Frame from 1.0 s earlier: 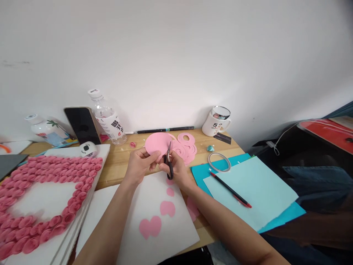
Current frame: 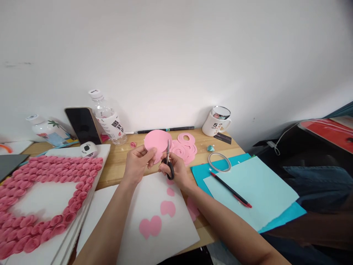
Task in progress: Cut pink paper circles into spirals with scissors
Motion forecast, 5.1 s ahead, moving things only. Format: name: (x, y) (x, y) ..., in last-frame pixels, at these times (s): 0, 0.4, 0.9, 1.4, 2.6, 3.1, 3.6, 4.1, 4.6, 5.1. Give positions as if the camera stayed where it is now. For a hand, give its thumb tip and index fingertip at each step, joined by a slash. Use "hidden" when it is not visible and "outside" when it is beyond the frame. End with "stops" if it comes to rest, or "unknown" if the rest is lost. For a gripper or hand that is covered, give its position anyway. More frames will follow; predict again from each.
right hand: (159, 164)/(163, 160) (155, 169)/(161, 163) (158, 166)/(162, 160) (159, 166)/(162, 161) (158, 165)/(162, 159) (156, 168)/(161, 162) (156, 170)/(161, 160) (157, 168)/(161, 162) (155, 171)/(162, 163) (155, 171)/(161, 162)

